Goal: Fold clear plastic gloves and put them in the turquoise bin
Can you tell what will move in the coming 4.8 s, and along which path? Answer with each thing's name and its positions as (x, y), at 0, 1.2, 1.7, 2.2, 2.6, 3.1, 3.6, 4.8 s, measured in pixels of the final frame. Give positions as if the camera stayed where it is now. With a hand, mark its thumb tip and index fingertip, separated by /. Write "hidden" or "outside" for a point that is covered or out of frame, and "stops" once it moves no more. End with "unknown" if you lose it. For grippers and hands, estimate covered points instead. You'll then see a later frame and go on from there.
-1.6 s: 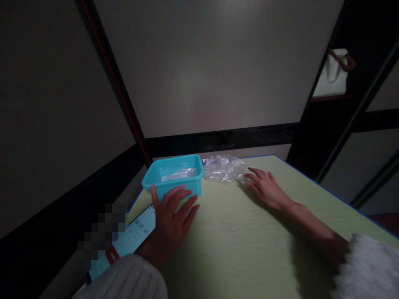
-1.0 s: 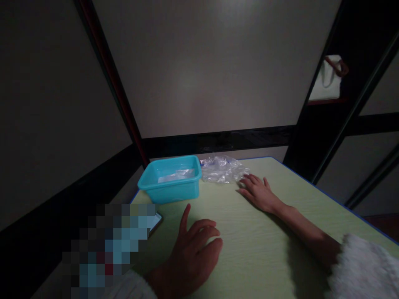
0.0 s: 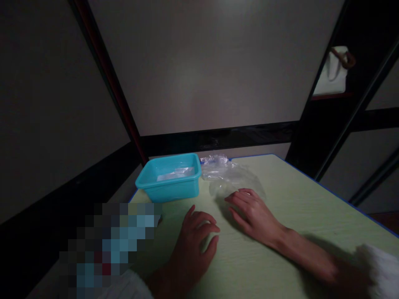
clear plastic glove: (237, 183) (240, 247) (238, 245) (239, 244) (242, 251) (240, 250) (236, 250) (238, 230)
left hand: (211, 232)/(220, 235) (226, 267)/(236, 234) (218, 269)/(225, 225) (220, 276)/(223, 226) (229, 270)/(230, 243) (220, 257)/(219, 219) (211, 239)/(207, 207) (215, 240)/(226, 224)
right hand: (231, 208)/(225, 208) (235, 210)/(220, 204) (228, 219)/(221, 198) (248, 207)/(241, 191) (242, 197)/(231, 193) (221, 234)/(210, 208) (226, 221)/(224, 196) (237, 199)/(239, 183)

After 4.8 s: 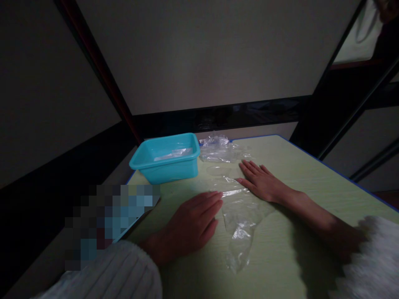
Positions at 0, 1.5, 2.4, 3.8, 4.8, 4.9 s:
left hand: (213, 218)/(224, 203) (227, 236)/(232, 235) (228, 243)/(228, 207) (229, 255)/(236, 215) (209, 199)/(204, 203) (206, 196)/(201, 199)
right hand: (236, 179)/(239, 164) (226, 196)/(223, 176) (227, 193)/(226, 174) (230, 195)/(223, 174) (234, 209)/(220, 193) (234, 210)/(220, 194)

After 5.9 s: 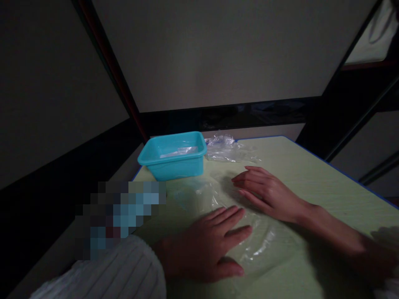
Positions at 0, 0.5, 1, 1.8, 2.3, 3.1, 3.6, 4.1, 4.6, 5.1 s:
clear plastic glove: (240, 226) (251, 239) (248, 236) (248, 227) (248, 227) (246, 231) (246, 229) (246, 231) (246, 231) (243, 231)
left hand: (243, 273)/(249, 228) (205, 192)/(204, 188) (196, 185)/(194, 172) (241, 287)/(259, 257) (246, 295)/(266, 261) (212, 201)/(208, 184) (218, 201)/(218, 190) (223, 215)/(219, 189) (221, 208)/(219, 186) (220, 208)/(219, 186)
right hand: (240, 192)/(233, 191) (235, 193)/(228, 181) (238, 190)/(230, 180) (236, 189)/(229, 176) (229, 189)/(219, 178) (227, 191)/(221, 177) (227, 191)/(220, 177) (226, 197)/(222, 175) (224, 198)/(215, 178) (223, 207)/(213, 182)

